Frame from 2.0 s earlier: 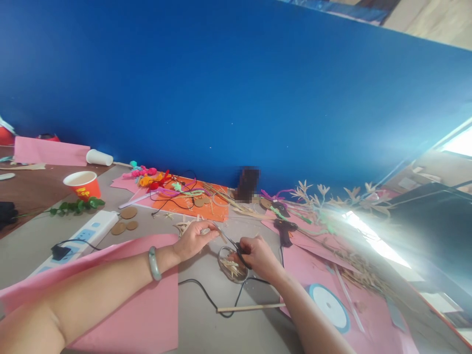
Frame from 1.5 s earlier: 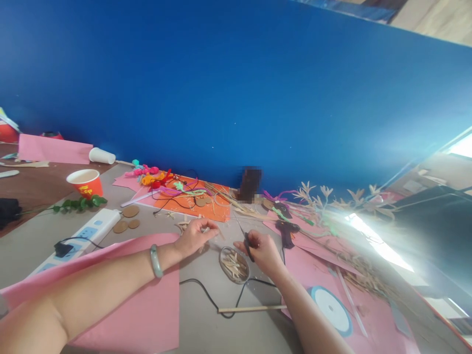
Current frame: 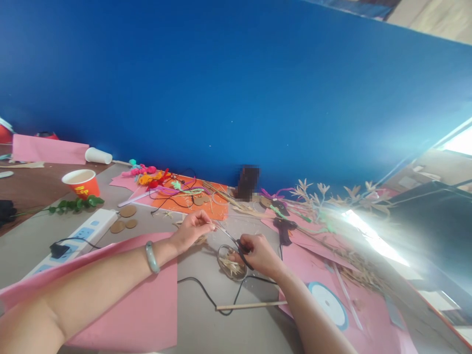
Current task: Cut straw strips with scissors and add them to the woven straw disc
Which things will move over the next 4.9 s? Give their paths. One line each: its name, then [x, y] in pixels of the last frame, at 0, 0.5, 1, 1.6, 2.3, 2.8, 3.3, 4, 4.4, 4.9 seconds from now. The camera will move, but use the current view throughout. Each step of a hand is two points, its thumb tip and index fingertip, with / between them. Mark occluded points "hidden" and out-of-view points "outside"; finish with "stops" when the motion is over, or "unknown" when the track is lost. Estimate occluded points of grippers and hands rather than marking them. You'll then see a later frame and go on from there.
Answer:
black-handled scissors: [237, 244] [237, 245] [242, 239] [249, 235] [245, 236] [249, 237] [245, 240] [236, 242] stops
short pale straw strip: [217, 226] [217, 228] [218, 228] [219, 234] [225, 246] [228, 240] [225, 244] [219, 229] [215, 226] [214, 225]
left hand: [215, 225]/[207, 224] [216, 227]/[209, 226] [216, 226]/[208, 226] [220, 233]/[214, 234] [224, 247]/[223, 247] [220, 238]/[222, 237] [224, 241]/[222, 241] [216, 226]/[211, 225] stops
right hand: [232, 252]/[250, 254] [234, 254]/[252, 255] [235, 247]/[252, 250] [235, 241]/[241, 242] [229, 247]/[237, 247] [233, 239]/[239, 241] [229, 243]/[234, 245] [233, 250]/[245, 252] stops

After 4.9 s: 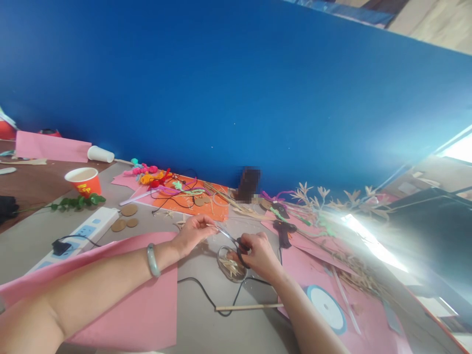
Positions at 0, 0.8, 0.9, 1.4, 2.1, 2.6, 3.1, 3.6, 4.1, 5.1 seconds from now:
black-handled scissors: [236, 243] [246, 237] [246, 236] [246, 235] [242, 236] [240, 239] [239, 245] [235, 248] [251, 238] [242, 241]
short pale straw strip: [215, 226] [223, 242] [226, 250] hidden hidden hidden hidden hidden hidden hidden
flat pale straw strip: hidden hidden hidden hidden hidden [212, 232] [220, 236] [222, 243] [227, 240] [225, 239]
left hand: [218, 229]/[213, 227] [224, 241]/[225, 242] [227, 249]/[229, 251] [211, 231]/[215, 230] [206, 232]/[207, 234] [213, 230]/[212, 234] [218, 238]/[221, 237] [220, 244]/[225, 245] [225, 245]/[222, 240] [220, 230]/[217, 234]
right hand: [233, 250]/[246, 253] [237, 238]/[253, 248] [237, 236]/[254, 247] [238, 236]/[254, 246] [234, 237]/[248, 247] [235, 241]/[242, 247] [230, 244]/[233, 244] [226, 246]/[231, 249] [237, 237]/[241, 240] [231, 242]/[238, 245]

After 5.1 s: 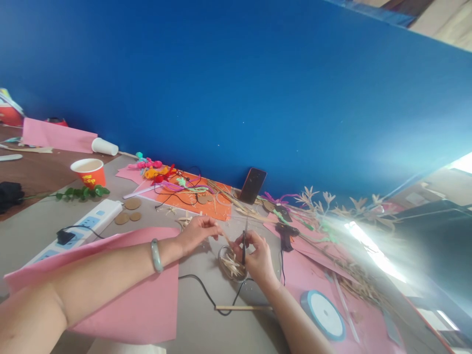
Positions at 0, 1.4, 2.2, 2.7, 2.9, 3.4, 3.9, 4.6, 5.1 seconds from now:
black-handled scissors: [245, 242] [236, 242] [236, 244] [235, 244] [236, 244] [252, 238] [246, 245] [243, 243] [237, 242]
flat pale straw strip: [228, 239] [221, 232] [221, 233] [221, 235] [221, 235] [223, 242] [228, 246] [217, 232] [213, 227]
left hand: [223, 229]/[220, 233] [217, 228]/[221, 235] [219, 230]/[221, 237] [220, 230]/[221, 238] [221, 230]/[221, 238] [222, 238]/[220, 236] [224, 244]/[225, 245] [223, 235]/[223, 237] [219, 232]/[220, 230]
right hand: [233, 242]/[240, 246] [233, 248]/[245, 254] [232, 249]/[245, 257] [233, 249]/[246, 257] [234, 249]/[247, 257] [237, 242]/[243, 245] [233, 246]/[236, 247] [232, 244]/[239, 247] [233, 249]/[245, 252]

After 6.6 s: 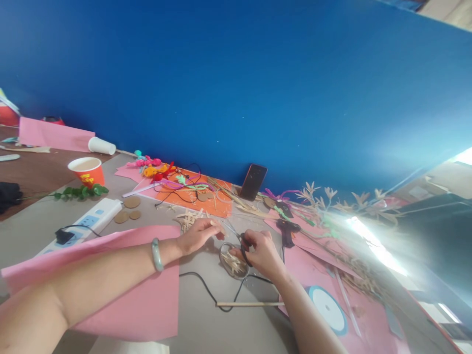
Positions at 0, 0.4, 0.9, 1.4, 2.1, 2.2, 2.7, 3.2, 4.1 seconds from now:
black-handled scissors: [239, 237] [234, 246] stops
flat pale straw strip: [217, 227] [223, 242] [224, 245] stops
left hand: [221, 228]/[226, 237] [227, 242]/[228, 252] [228, 247]/[227, 259] [228, 248]/[226, 259] [228, 246]/[228, 256] [228, 246]/[227, 256] [228, 248]/[225, 257] [229, 252]/[225, 261] [229, 251]/[225, 262]
right hand: [235, 247]/[248, 251] [235, 256]/[246, 256] [237, 256]/[248, 257] [245, 254]/[248, 256] [249, 252]/[251, 255] [248, 251]/[252, 255] [236, 258]/[247, 256] stops

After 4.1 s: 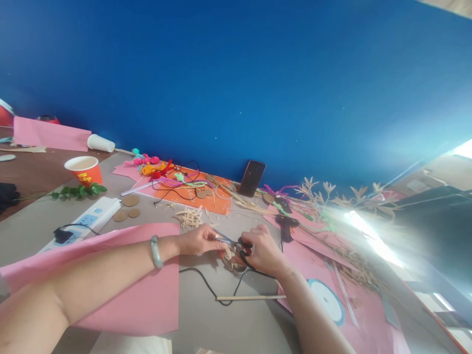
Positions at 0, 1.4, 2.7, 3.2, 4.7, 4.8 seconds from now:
black-handled scissors: [235, 244] [241, 239] [246, 235] [238, 235] [234, 238] [234, 238]
flat pale straw strip: [224, 244] [228, 244] [225, 234] [222, 227] stops
left hand: [228, 246]/[225, 258] [227, 242]/[225, 251] [226, 233]/[224, 236] [222, 223]/[220, 225] stops
right hand: [235, 253]/[247, 251] [236, 245]/[248, 249] [231, 244]/[239, 244] [233, 243]/[244, 247] [229, 244]/[245, 250] [229, 245]/[246, 250]

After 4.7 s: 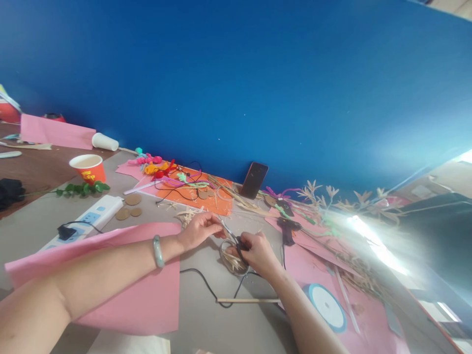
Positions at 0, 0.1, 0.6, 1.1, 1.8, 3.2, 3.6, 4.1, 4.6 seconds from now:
black-handled scissors: [235, 240] [235, 240] [237, 240] [246, 235] [243, 236] [240, 237] [246, 234] stops
flat pale straw strip: [224, 229] [224, 229] [225, 229] [223, 226] [223, 223] [221, 221] [222, 222] [223, 226] [233, 249]
left hand: [224, 226]/[222, 228] [224, 226]/[222, 227] [224, 227]/[221, 228] [222, 221]/[218, 223] [220, 218]/[214, 217] [220, 215]/[213, 216] [220, 216]/[213, 216] [223, 221]/[217, 223] [229, 256]/[233, 259]
right hand: [230, 246]/[247, 253] [230, 246]/[247, 252] [231, 247]/[249, 254] [237, 237]/[249, 244] [238, 244]/[248, 247] [239, 245]/[253, 251] [239, 237]/[257, 247] [240, 233]/[257, 243] [239, 231]/[255, 242]

